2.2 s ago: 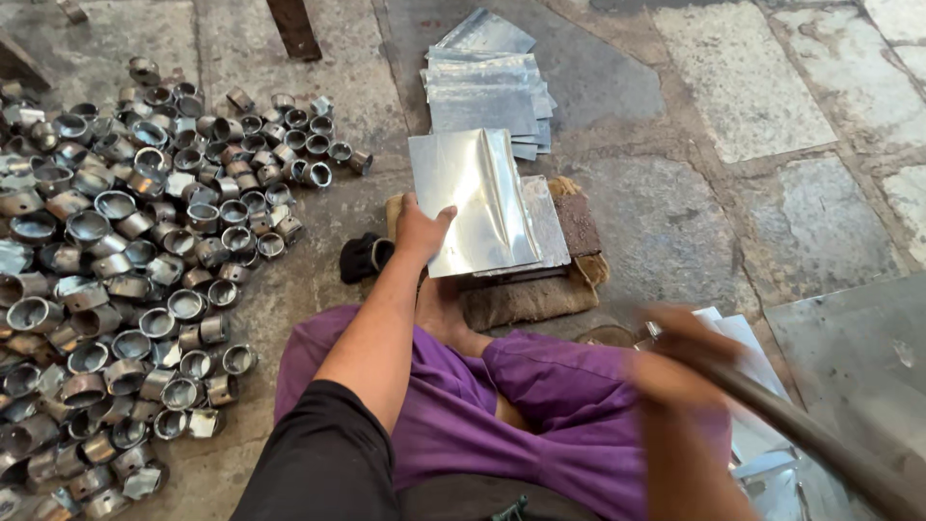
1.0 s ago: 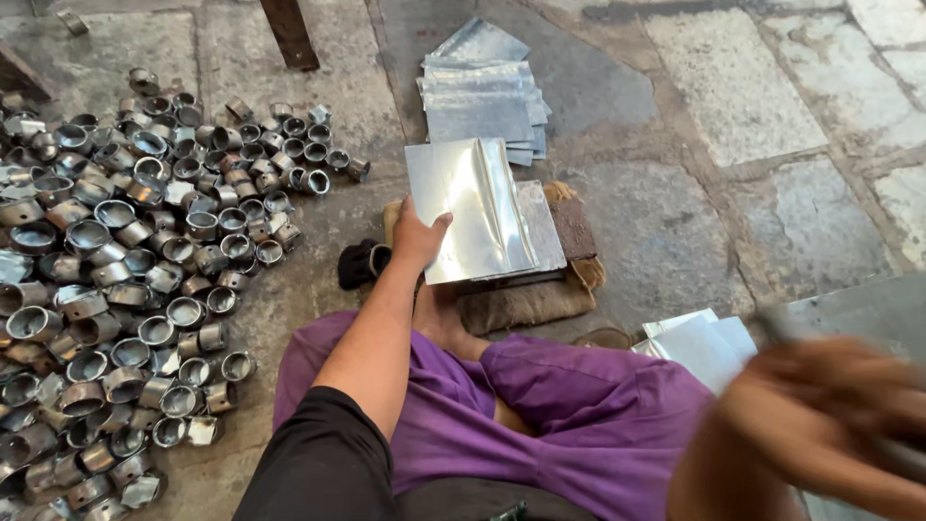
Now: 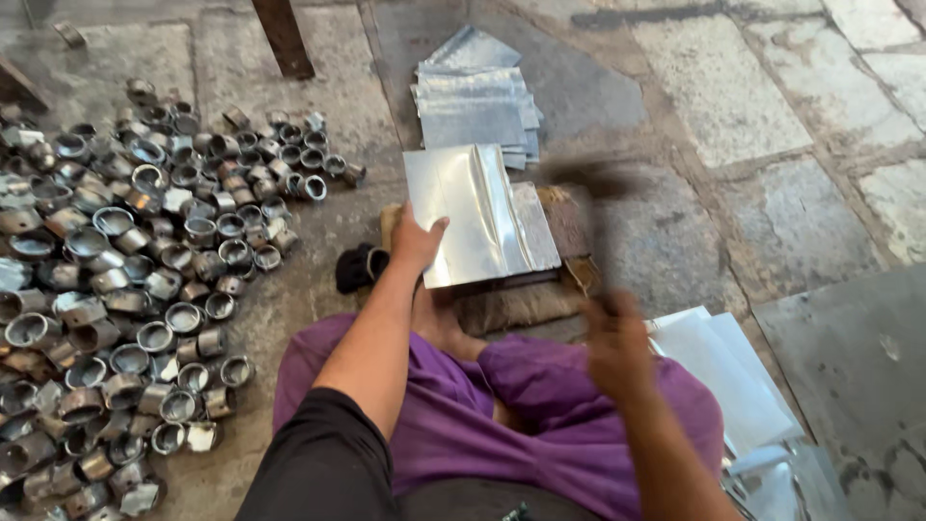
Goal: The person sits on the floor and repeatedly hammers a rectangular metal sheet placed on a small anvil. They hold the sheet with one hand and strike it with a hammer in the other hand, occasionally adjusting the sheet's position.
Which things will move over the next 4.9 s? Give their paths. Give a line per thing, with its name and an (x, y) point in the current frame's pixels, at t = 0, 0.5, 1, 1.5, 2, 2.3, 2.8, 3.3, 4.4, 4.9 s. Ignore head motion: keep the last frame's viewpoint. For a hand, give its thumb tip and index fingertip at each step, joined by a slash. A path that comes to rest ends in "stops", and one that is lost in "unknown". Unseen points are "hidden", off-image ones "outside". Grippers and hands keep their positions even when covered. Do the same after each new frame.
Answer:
hammer: (600, 243) (530, 285) (834, 450) (724, 337) (628, 238) (807, 429) (905, 397) (679, 238) (537, 264) (821, 417)
right hand: (603, 318)/(605, 322) (574, 328)/(583, 321) (618, 328)/(629, 318) (716, 335)/(714, 327) (612, 310)/(614, 311) (636, 324)/(641, 309) (665, 314)/(677, 300) (626, 311)/(632, 297) (558, 323)/(565, 303) (614, 319)/(626, 310)

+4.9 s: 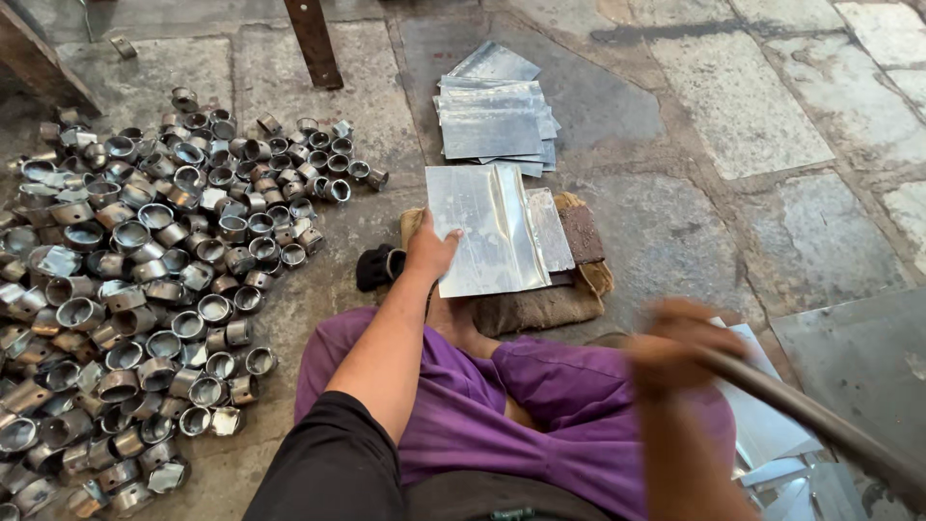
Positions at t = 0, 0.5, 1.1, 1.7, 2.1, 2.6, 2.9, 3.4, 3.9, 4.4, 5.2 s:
creased rectangular metal sheet: (485, 230) (487, 235) (482, 234) (484, 235) (481, 238) (485, 241) (481, 243) (480, 240) (474, 250) stops
hammer: (825, 423) (889, 365) (797, 281) (764, 208) (546, 260) (832, 402) (588, 262) (572, 269) (560, 284) (825, 355) (823, 306)
right hand: (618, 319)/(630, 311) (687, 297)/(704, 282) (717, 290)/(708, 292) (688, 293)/(686, 297) (580, 313)/(588, 299) (673, 301)/(680, 290) (583, 324)/(594, 311) (571, 314)/(573, 322) (554, 299)/(550, 307) (653, 302)/(663, 297) (676, 292)/(688, 284)

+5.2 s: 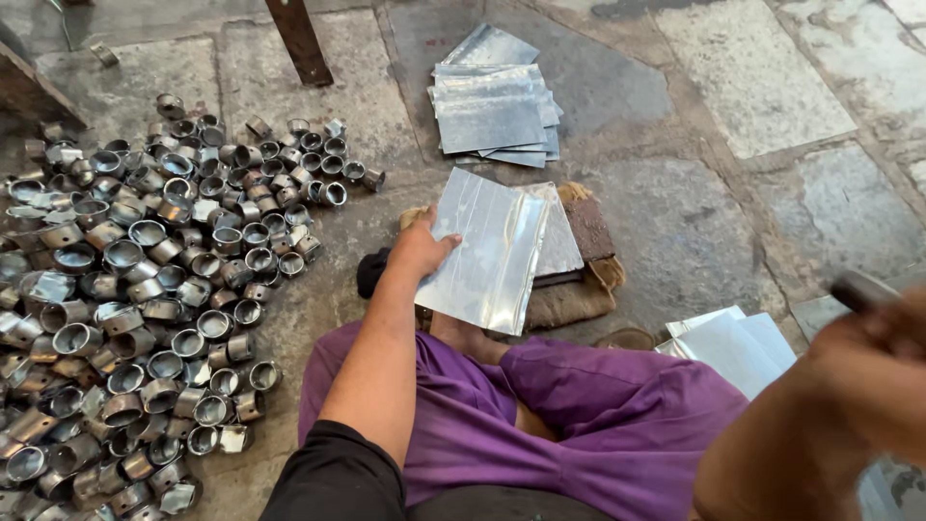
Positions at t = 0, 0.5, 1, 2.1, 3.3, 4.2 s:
hammer: (865, 294) (825, 198) (577, 248) (845, 400) hidden (578, 243)
right hand: (699, 284)/(711, 274) (677, 269)/(686, 259) (588, 306)/(594, 294) (658, 294)/(669, 284) (756, 283)/(768, 274) (602, 289)/(610, 279)

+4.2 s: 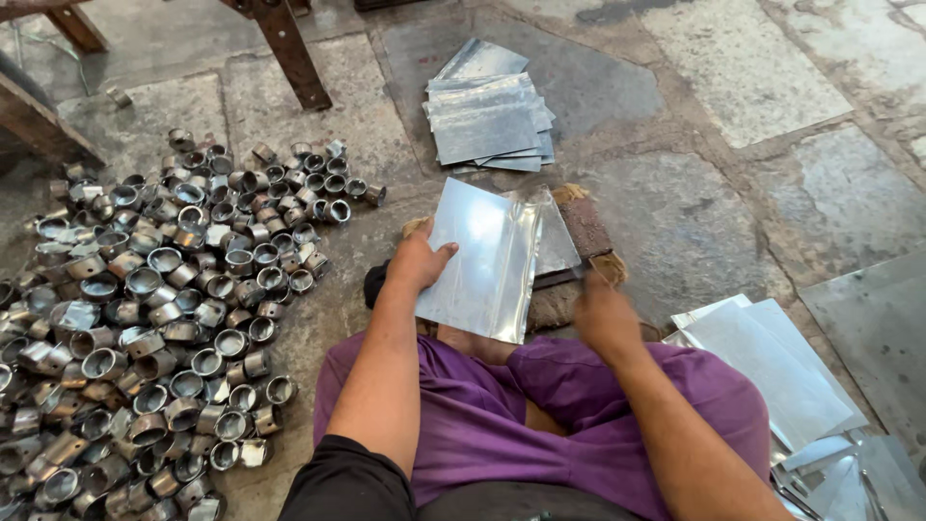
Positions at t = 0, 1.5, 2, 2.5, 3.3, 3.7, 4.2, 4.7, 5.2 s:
hammer: (564, 239) (585, 194) (559, 235) (582, 253) (722, 168) (549, 208) (550, 212) (554, 206) (549, 224)
left hand: (454, 249)/(428, 219) (450, 250)/(423, 223) (454, 248)/(428, 219) (448, 241)/(424, 215) (445, 232)/(423, 200) (443, 234)/(422, 204) stops
right hand: (591, 282)/(599, 272) (593, 257)/(604, 249) (593, 278)/(597, 264) (583, 281)/(591, 269) (668, 222)/(679, 209) (562, 225)/(569, 212) (557, 225)/(564, 213) (559, 226)/(570, 201) (565, 240)/(569, 210)

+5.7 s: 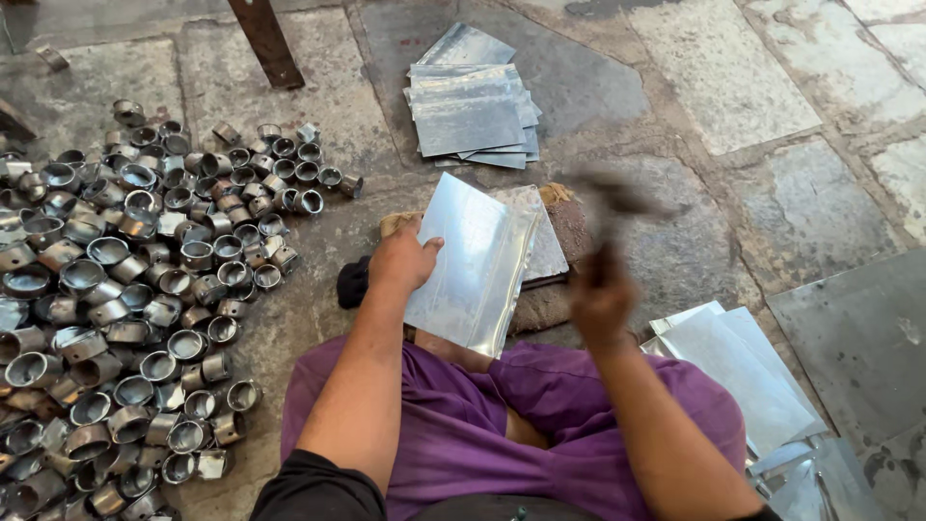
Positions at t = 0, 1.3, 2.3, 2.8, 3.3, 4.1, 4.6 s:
creased rectangular metal sheet: (469, 265) (466, 258) (469, 254) (470, 255) (471, 255) (473, 250) (476, 248)
hammer: (605, 236) (538, 255) (850, 234) (649, 183) (555, 255) (682, 192) (545, 265)
left hand: (439, 242)/(414, 214) (443, 241)/(415, 207) (439, 237)/(425, 214) (436, 237)/(421, 226) (439, 240)/(427, 228) (439, 236)/(431, 228) (443, 239)/(435, 226)
right hand: (588, 255)/(598, 234) (558, 266)/(571, 245) (783, 249)/(802, 211) (653, 244)/(667, 210) (567, 288)/(578, 275) (664, 269)/(668, 236) (561, 298)/(574, 274)

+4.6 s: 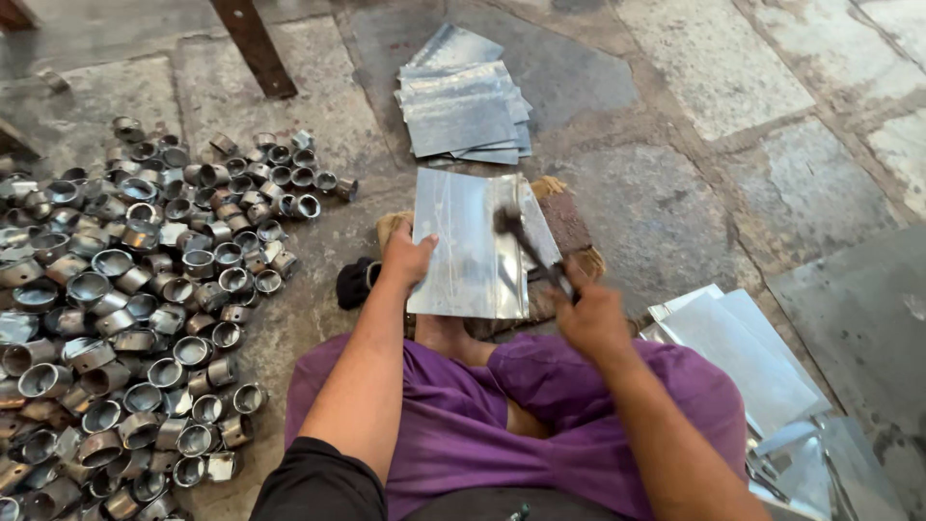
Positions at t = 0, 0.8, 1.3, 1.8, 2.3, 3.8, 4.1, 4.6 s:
creased rectangular metal sheet: (469, 243) (469, 239) (468, 237) (469, 227) (464, 222) (457, 214) (453, 213) (444, 212)
hammer: (535, 256) (626, 193) (536, 258) (636, 268) (868, 262) (547, 257) (667, 191) (545, 254)
left hand: (436, 236)/(428, 224) (433, 232)/(426, 224) (432, 231)/(425, 223) (431, 224)/(423, 219) (426, 218)/(417, 216) (417, 208)/(412, 208) (411, 206)/(406, 211) (404, 206)/(401, 208)
right hand: (552, 287)/(564, 264) (623, 256)/(629, 239) (552, 289)/(558, 269) (611, 294)/(613, 282) (759, 285)/(768, 242) (572, 299)/(580, 277) (644, 267)/(650, 243) (561, 304)/(570, 280)

